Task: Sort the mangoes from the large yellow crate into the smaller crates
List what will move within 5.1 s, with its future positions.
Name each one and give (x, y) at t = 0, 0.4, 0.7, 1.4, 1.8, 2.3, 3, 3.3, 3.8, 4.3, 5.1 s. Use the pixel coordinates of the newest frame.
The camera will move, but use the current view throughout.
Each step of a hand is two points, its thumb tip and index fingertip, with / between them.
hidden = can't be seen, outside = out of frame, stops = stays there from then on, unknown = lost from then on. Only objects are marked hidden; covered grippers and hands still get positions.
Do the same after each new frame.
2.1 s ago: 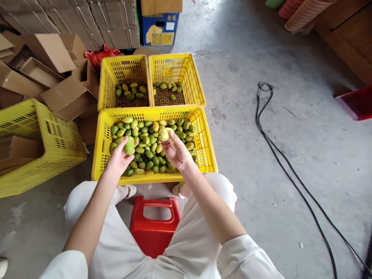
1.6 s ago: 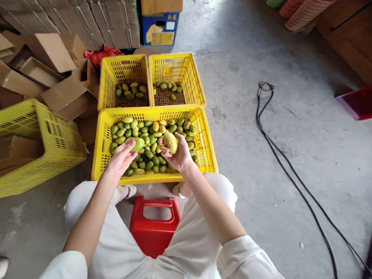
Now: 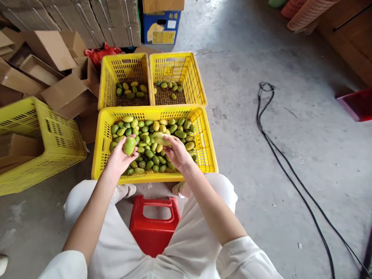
pale yellow-green mango: (162, 139) (168, 142) (166, 141) (165, 140) (171, 139) (169, 137) (172, 143) (174, 146) (170, 146) stops
left hand: (129, 133)/(132, 136) (139, 139)/(130, 142) (127, 134)/(121, 135) (123, 139)/(125, 135) (125, 136)/(123, 140) (132, 142)/(131, 137) (130, 139)/(127, 137) (131, 139)/(128, 136) (135, 139)/(137, 137) (130, 133)/(134, 139) (123, 140)/(128, 140)
right hand: (161, 134)/(167, 136) (168, 126)/(165, 130) (163, 128)/(165, 136) (167, 127)/(166, 133) (171, 127)/(169, 135) (171, 128)/(167, 132) (171, 130)/(171, 133) (170, 130)/(174, 134) (171, 132)/(170, 136) (169, 133)/(171, 136) (172, 138)/(173, 138)

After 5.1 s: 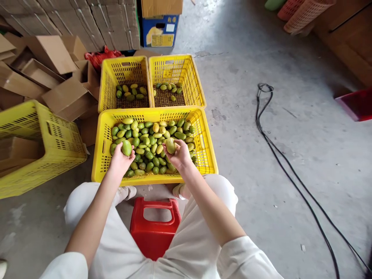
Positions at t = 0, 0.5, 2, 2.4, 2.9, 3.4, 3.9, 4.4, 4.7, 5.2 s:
small green mango: (126, 148) (143, 164) (165, 95) stops
pale yellow-green mango: (170, 146) (147, 125) (136, 90) stops
olive-yellow mango: (190, 146) (190, 146) (190, 146) (190, 146) (190, 146) (190, 146) (190, 146) (188, 143) (186, 140) (183, 145)
left hand: (123, 142)/(128, 143) (139, 158)/(141, 159) (119, 148)/(117, 151) (123, 153)/(124, 152) (130, 164)/(130, 164) (141, 172)/(138, 168) (140, 171)/(137, 168) (139, 160)/(135, 155) (140, 160)/(137, 155) (148, 153)/(140, 151)
right hand: (172, 140)/(173, 140) (145, 122)/(144, 119) (166, 161)/(166, 161) (173, 143)/(173, 141) (167, 149)/(164, 141) (166, 154)/(163, 149) (166, 157)/(163, 154) (176, 144)/(178, 147) (177, 138)/(179, 141) (172, 135)/(178, 140)

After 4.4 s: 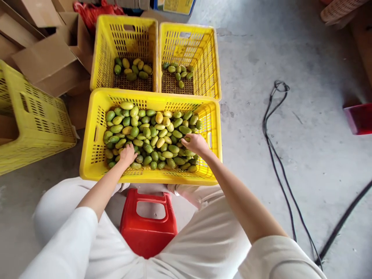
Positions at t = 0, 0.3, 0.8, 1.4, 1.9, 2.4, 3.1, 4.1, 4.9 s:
large dark green mango: hidden hidden (148, 147) (130, 162) (132, 154) (134, 153) (132, 148) (147, 143) (137, 141)
olive-yellow mango: (193, 140) (194, 137) (193, 145) (187, 151) (183, 155) (186, 139) (192, 137) (188, 142) (177, 140)
left hand: (136, 152)/(132, 146) (137, 153)/(133, 147) (150, 151)/(140, 146) (133, 138)/(137, 152) (124, 135)/(136, 141) (134, 146)/(131, 138) (136, 138)/(136, 122) (145, 136)/(137, 137) (133, 127)/(140, 128)
right hand: (181, 140)/(183, 143) (185, 134)/(188, 139) (185, 134)/(190, 140) (189, 143)/(189, 147) (189, 140)/(180, 149) (192, 138)/(190, 136) (204, 134)/(193, 135) (198, 134)/(192, 136) (179, 131)/(178, 131)

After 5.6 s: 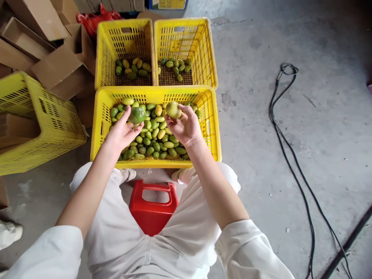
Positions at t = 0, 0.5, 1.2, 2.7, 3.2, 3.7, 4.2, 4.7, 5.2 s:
large dark green mango: (137, 115) (142, 119) (142, 117) (136, 118) (138, 121) (139, 121) stops
olive-yellow mango: (173, 111) (172, 118) (172, 114) (176, 112) (172, 115) (173, 113) (171, 112) (175, 111) (170, 115)
left hand: (131, 103)/(134, 109) (141, 108)/(142, 107) (141, 105)/(143, 105) (137, 99)/(140, 104) (135, 103)/(145, 108) (137, 100)/(145, 111) (136, 99)/(145, 111) (146, 105)/(148, 109) (146, 104)/(148, 110)
right hand: (175, 103)/(178, 104) (171, 106)/(174, 106) (167, 101)/(172, 105) (179, 92)/(169, 101) (175, 96)/(164, 104) (169, 96)/(167, 109) (174, 99)/(169, 102) (179, 93)/(168, 108) (173, 95)/(164, 106)

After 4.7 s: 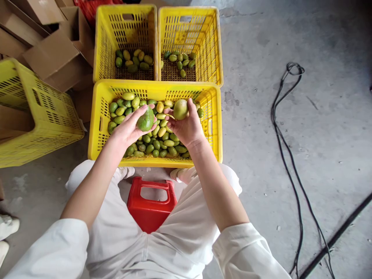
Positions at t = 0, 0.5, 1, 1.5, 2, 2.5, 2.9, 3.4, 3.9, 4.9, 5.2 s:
large dark green mango: (145, 119) (143, 120) (146, 113) (147, 111) (146, 111) (147, 109) (138, 111) (139, 106) (129, 102) (132, 115) (132, 119)
olive-yellow mango: (180, 109) (175, 113) (178, 111) (174, 112) (175, 113) (174, 113) (178, 109) (173, 108) (181, 110) (191, 113) (181, 117)
left hand: (149, 101)/(151, 106) (149, 101)/(150, 107) (146, 98)/(147, 103) (145, 98)/(145, 101) (140, 100)/(147, 97) (140, 95)/(143, 98) (130, 95)/(138, 96) (131, 91)/(137, 97) (121, 90)/(127, 89) unknown
right hand: (186, 90)/(172, 105) (179, 91)/(168, 103) (185, 90)/(174, 103) (177, 96)/(176, 101) (176, 102)/(174, 97) (176, 89)/(172, 103) (177, 93)/(172, 103) (177, 99)/(179, 100) (184, 99)/(187, 100) (192, 95)/(192, 104) (178, 106)/(182, 107)

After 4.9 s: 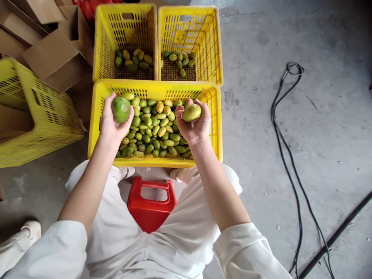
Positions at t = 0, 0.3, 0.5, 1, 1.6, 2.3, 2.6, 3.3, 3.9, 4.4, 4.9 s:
large dark green mango: (132, 115) (133, 118) (133, 121) (137, 117) (138, 115) (138, 119) (140, 117) (141, 121) (143, 119) (138, 116) (144, 118)
olive-yellow mango: (191, 112) (182, 117) (178, 114) (174, 115) (178, 118) (176, 122) (176, 122) (173, 118) (179, 112) (179, 114) (174, 111)
right hand: (193, 95)/(192, 103) (178, 106)/(182, 107) (175, 101)/(177, 106) (172, 95)/(172, 107) (183, 94)/(173, 107) (171, 96)/(172, 108) (176, 99)/(170, 110) (166, 101)/(166, 102) (182, 89)/(174, 99) (178, 93)/(171, 105) (171, 95)/(170, 104)

